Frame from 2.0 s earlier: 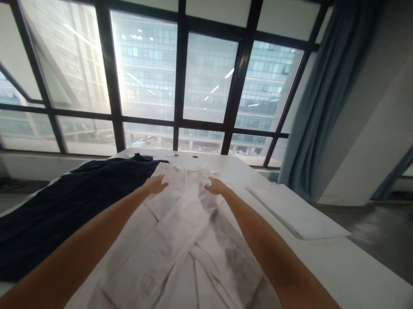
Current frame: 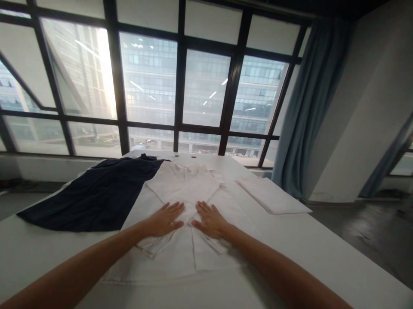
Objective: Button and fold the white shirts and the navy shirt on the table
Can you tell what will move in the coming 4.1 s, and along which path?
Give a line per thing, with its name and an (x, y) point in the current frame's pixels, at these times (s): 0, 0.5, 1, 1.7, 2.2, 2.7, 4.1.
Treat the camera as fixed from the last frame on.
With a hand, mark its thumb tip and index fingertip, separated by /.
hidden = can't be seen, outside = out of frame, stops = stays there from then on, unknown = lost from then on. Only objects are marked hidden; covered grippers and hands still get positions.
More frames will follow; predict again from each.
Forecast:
white long-sleeved shirt: (187, 210) (186, 211) (185, 211) (197, 213) (197, 215) (189, 213) (190, 218)
left hand: (183, 224)/(185, 208) (151, 222)/(149, 209) (132, 231)/(120, 231) (191, 236)/(188, 232) (183, 245)/(187, 226) (183, 246)/(186, 224) (185, 248)/(183, 252)
right hand: (191, 219)/(196, 203) (236, 205)/(243, 204) (239, 213)/(245, 218) (239, 214)/(240, 215) (229, 212)/(225, 203) (190, 235)/(186, 224) (203, 250)/(200, 250)

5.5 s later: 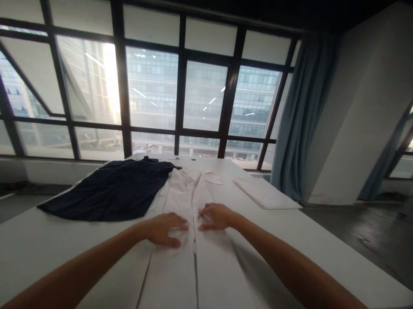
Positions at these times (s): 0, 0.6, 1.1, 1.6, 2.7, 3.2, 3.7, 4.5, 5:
white long-sleeved shirt: (192, 225) (190, 219) (191, 207) (191, 205) (191, 207) (191, 206) (188, 202) (191, 217) (193, 213)
left hand: (183, 233)/(187, 222) (181, 189)/(181, 184) (184, 183)/(183, 178) (195, 185)/(197, 179) (180, 181)/(179, 177) unknown
right hand: (198, 223)/(200, 213) (198, 192)/(197, 187) (199, 178)/(198, 173) (203, 172)/(203, 174) (200, 177)/(206, 178) (202, 170)/(203, 170) (198, 174)/(198, 170) (220, 212)/(208, 204) (217, 216)/(210, 214)

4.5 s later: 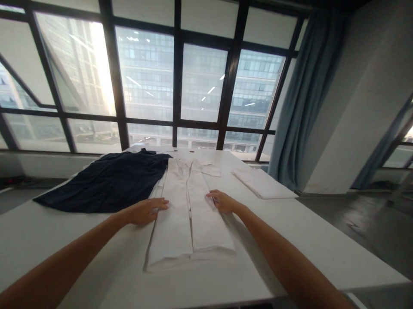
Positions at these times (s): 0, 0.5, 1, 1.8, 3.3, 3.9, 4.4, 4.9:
white long-sleeved shirt: (189, 210) (190, 207) (186, 191) (187, 196) stops
left hand: (159, 215)/(167, 211) (166, 217)/(166, 219) (169, 175)/(163, 189) (169, 170)/(167, 172) (186, 215)/(190, 204) (166, 229)/(175, 209) (164, 217)/(162, 217) (166, 214)/(156, 218)
right hand: (218, 205)/(206, 197) (214, 209)/(208, 207) (204, 182)/(210, 192) (204, 174)/(205, 174) (192, 204)/(191, 196) (193, 208)/(194, 198) unknown

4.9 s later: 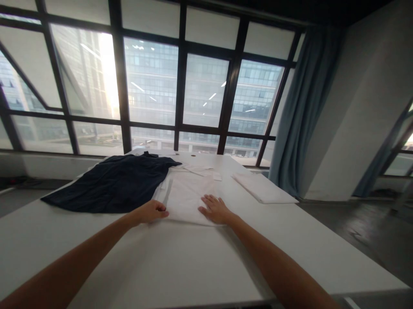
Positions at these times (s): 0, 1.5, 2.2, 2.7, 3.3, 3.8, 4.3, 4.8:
white long-sleeved shirt: (190, 197) (187, 203) (194, 220) (197, 222) (200, 216) (205, 209) (236, 165) (265, 184)
left hand: (171, 214)/(161, 218) (191, 223)/(194, 209) (189, 224)/(195, 213) (182, 213)/(182, 201) (190, 225)/(192, 210) (178, 210)/(179, 198) (177, 210)/(178, 202) (178, 209)/(178, 202)
right hand: (199, 207)/(202, 198) (193, 207)/(194, 198) (195, 202)/(196, 192) (210, 195)/(215, 191) (220, 204)/(221, 194) (223, 190)/(224, 188) (248, 147)/(250, 146) (251, 180)/(253, 180)

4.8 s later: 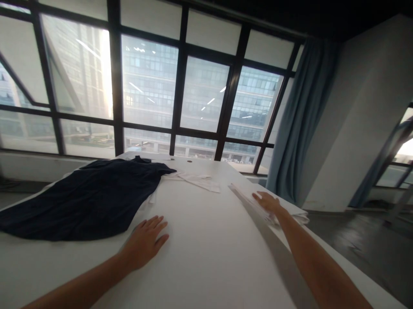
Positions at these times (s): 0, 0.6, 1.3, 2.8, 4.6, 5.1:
navy short-sleeved shirt: (90, 199) (89, 196) (111, 226) (171, 258) (174, 237) (174, 238)
left hand: (166, 235)/(168, 223) (129, 213)/(124, 212) (178, 245)/(177, 248) (151, 224)/(152, 211) (146, 199)/(145, 193) (146, 199)/(145, 193)
right hand: (253, 195)/(255, 195) (219, 208)/(223, 203) (202, 222)/(201, 210) (215, 219)/(213, 209) (210, 188)/(206, 184) unknown

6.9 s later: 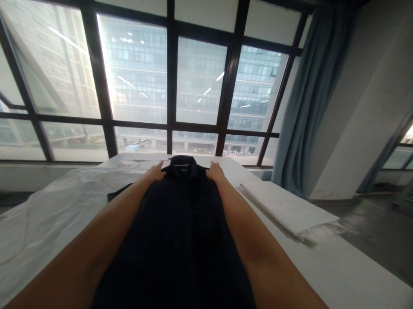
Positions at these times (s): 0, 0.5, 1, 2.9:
navy short-sleeved shirt: (181, 227) (182, 242) (183, 238) (175, 275)
left hand: (166, 172)/(163, 163) (128, 194)/(121, 191) (119, 191)/(116, 186) unknown
right hand: (206, 170)/(211, 165) (239, 196)/(240, 192) (243, 192)/(245, 191) (270, 276)/(248, 257)

